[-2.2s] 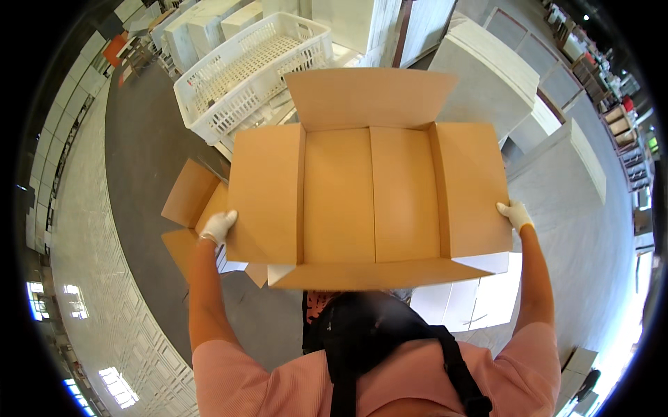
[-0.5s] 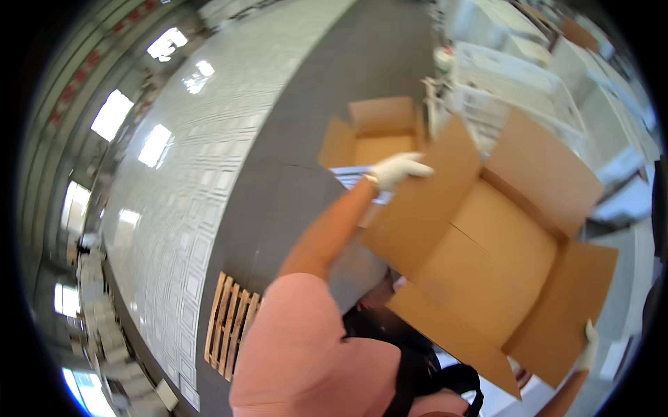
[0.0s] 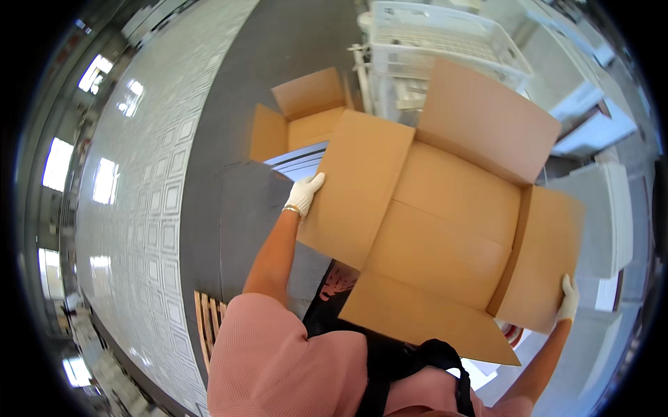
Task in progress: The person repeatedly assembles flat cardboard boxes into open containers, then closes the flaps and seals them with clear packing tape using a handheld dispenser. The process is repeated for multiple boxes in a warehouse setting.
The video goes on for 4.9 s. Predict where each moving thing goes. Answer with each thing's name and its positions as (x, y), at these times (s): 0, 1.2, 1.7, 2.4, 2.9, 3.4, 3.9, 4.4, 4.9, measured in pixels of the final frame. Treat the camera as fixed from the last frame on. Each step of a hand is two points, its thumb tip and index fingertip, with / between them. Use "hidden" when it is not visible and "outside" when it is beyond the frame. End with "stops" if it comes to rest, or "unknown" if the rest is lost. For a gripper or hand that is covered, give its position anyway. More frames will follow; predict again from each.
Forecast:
white cardboard box with brown interior: (444, 221) (290, 116) (307, 132) (310, 121) stops
white cardboard box with brown interior: hidden (422, 223) (422, 223) (422, 223) (477, 255) (481, 251) (489, 265) (505, 237) (437, 162)
red tape dispenser with clear tape: (511, 334) (511, 334) (511, 334) (511, 334) (511, 334) (515, 327) (510, 309) (528, 319) (521, 323)
left hand: (323, 175)/(325, 181) (207, 142)/(213, 146) (237, 150)/(239, 156) (266, 137)/(263, 132) (368, 188)/(354, 170) (371, 181)/(362, 177) (379, 162)/(367, 157) (330, 106)/(335, 97) (176, 110)/(191, 100)
right hand: (568, 272)/(563, 270) (366, 74)/(377, 77) (368, 102)/(376, 104) (389, 137)/(395, 118) (516, 333)/(537, 334) (511, 328)/(518, 329) (506, 309)/(511, 307) (524, 320)/(530, 318) (547, 311)/(568, 310)

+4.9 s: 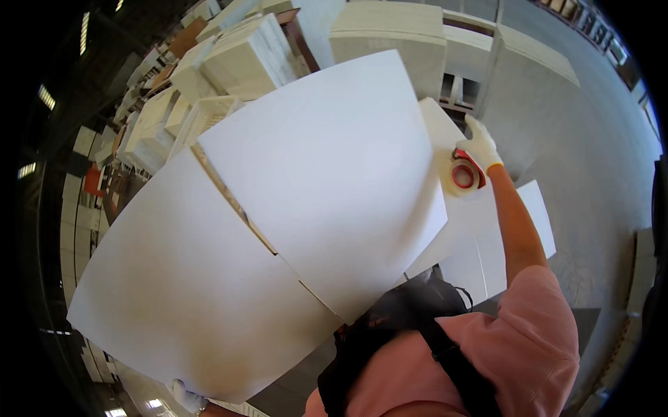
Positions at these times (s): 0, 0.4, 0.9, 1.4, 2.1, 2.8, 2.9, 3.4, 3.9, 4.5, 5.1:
white cardboard box with brown interior: (266, 240) (230, 262) (287, 203) (260, 226) (262, 229) (295, 242) (296, 233) (307, 232) (345, 210) (345, 214) (337, 209)
left hand: (174, 380)/(174, 369) (188, 377)/(178, 369) (150, 368)/(136, 352) (179, 274)/(185, 260) (167, 269)/(159, 225) (168, 199)/(177, 187) (188, 198)/(193, 171) (166, 199)/(179, 174) (324, 166)/(319, 137) (346, 234)/(345, 197) (289, 180)/(314, 175)
right hand: (458, 143)/(467, 115) (361, 98)/(338, 60) (358, 82)/(324, 68) (361, 93)/(326, 77) (395, 77)/(391, 82) (349, 143)/(352, 145) (351, 151)/(354, 149) (383, 147)/(389, 140) (365, 180)/(328, 178) (394, 209)/(374, 193) (403, 197)/(393, 178)

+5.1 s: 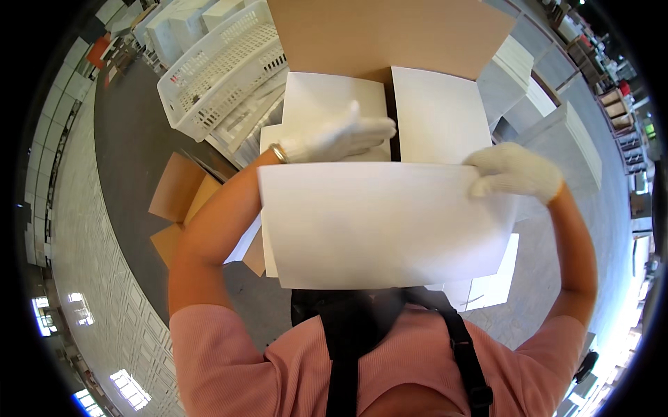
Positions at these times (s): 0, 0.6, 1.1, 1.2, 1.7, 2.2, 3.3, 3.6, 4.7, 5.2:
white cardboard box with brown interior: (386, 172) (389, 165) (387, 168) (387, 171) (386, 182) (383, 187) (385, 176) (385, 172) (378, 174) (378, 174)
red tape dispenser with clear tape: hidden hidden hidden hidden hidden hidden (490, 197) (528, 178) (439, 145) (439, 156)
left hand: (373, 120)/(386, 129) (331, 178)/(311, 115) (320, 174)/(313, 130) (315, 167)/(313, 133) (306, 165)/(306, 143) (299, 171)/(303, 150) (289, 163)/(293, 144) (301, 161)/(306, 142) (379, 127)/(385, 141) (360, 134)/(357, 153)
right hand: (478, 198)/(468, 176) (438, 3)/outside (425, 178)/(421, 149) (443, 168)/(438, 143) (474, 164)/(485, 135) (418, 86)/(429, 85) (484, 206)/(494, 189) (533, 177)/(531, 160) (417, 166)/(406, 110) (434, 171)/(398, 119)

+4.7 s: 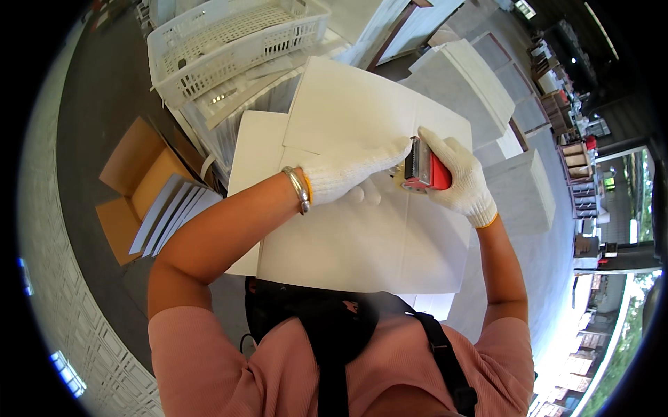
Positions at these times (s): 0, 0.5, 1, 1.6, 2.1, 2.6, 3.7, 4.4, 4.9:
white cardboard box with brown interior: (371, 182) (371, 182) (371, 182) (344, 178) (333, 169) (361, 186) (369, 180) (393, 192) (401, 190)
red tape dispenser with clear tape: (423, 167) (420, 172) (370, 171) (366, 174) (371, 176) (355, 166) (381, 192) (495, 233) (448, 223)
left hand: (410, 142)/(399, 155) (382, 143)/(371, 160) (267, 142)/(276, 152) (276, 153)/(280, 169) (243, 130)/(241, 120) (268, 154)/(269, 137) (443, 115)/(432, 122) (439, 110)/(429, 118) (431, 106)/(430, 101)
right hand: (418, 183)/(423, 131) (433, 191)/(417, 137) (398, 178)/(351, 142) (398, 181)/(348, 143) (396, 178)/(348, 141) (388, 171)/(343, 137) (431, 182)/(414, 159) (509, 238)/(500, 209) (459, 231)/(453, 205)

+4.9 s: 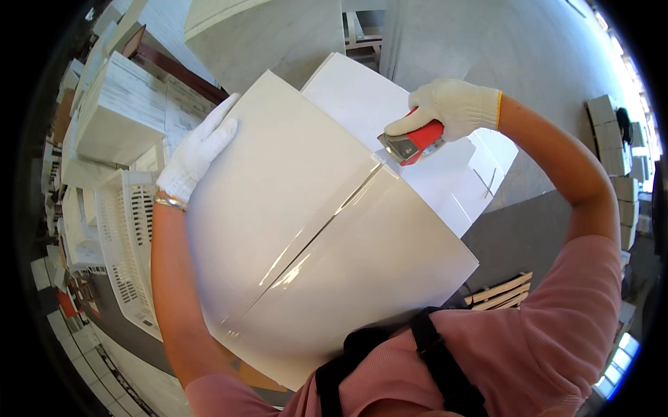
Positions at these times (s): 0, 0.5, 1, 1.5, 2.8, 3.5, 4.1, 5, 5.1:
white cardboard box with brown interior: (318, 229) (315, 234) (308, 244) (290, 265) (274, 268) (270, 254) (289, 220) (287, 244) (287, 242)
red tape dispenser with clear tape: (413, 140) (411, 140) (428, 154) hidden (422, 151) stops
left hand: (232, 121)/(235, 99) (405, 175)/(378, 173) (444, 150)/(406, 150) (301, 262)/(270, 219) (224, 314)/(182, 299) (240, 319)/(221, 321) (299, 342)/(275, 332) (270, 327)/(258, 331) (265, 330)/(248, 331)
right hand: (429, 144)/(390, 136) (432, 124)/(396, 136) (430, 138)/(405, 123) (343, 195)/(294, 164) (349, 181)/(312, 140) (296, 106)/(253, 80) (211, 106)/(215, 86) (361, 92)/(366, 80) (343, 97)/(328, 80)

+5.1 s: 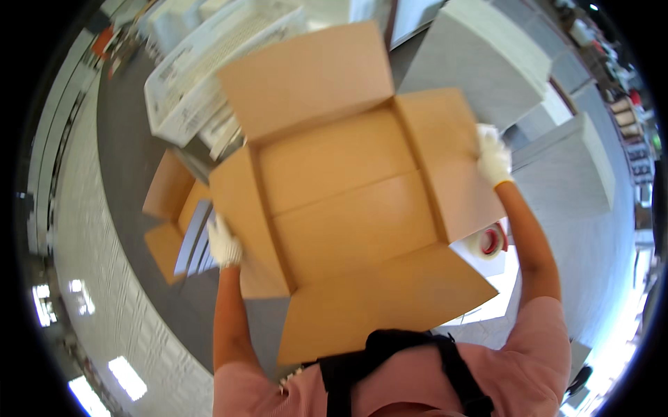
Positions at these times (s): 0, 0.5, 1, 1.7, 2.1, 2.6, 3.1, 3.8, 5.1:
white cardboard box with brown interior: (344, 193) (337, 201) (318, 214) (127, 267) (96, 230) (164, 223) (170, 219) (148, 212) (148, 212)
red tape dispenser with clear tape: (487, 241) (487, 241) (487, 241) (487, 241) (487, 241) (487, 241) (487, 241) (487, 241) (468, 222)
left hand: (227, 235)/(213, 220) (313, 202)/(299, 180) (230, 225)/(196, 209) (96, 321)/(98, 312) (104, 310)/(107, 307) (165, 282)/(170, 283) (167, 284)/(171, 286) (146, 263)/(140, 265) (188, 209)/(191, 206)
right hand: (472, 155)/(475, 136) (360, 200)/(356, 171) (473, 146)/(486, 107) outside (114, 122)/(115, 106) (197, 155)/(202, 147) (206, 152)/(208, 142) (197, 194)/(188, 171) (471, 220)/(475, 201)

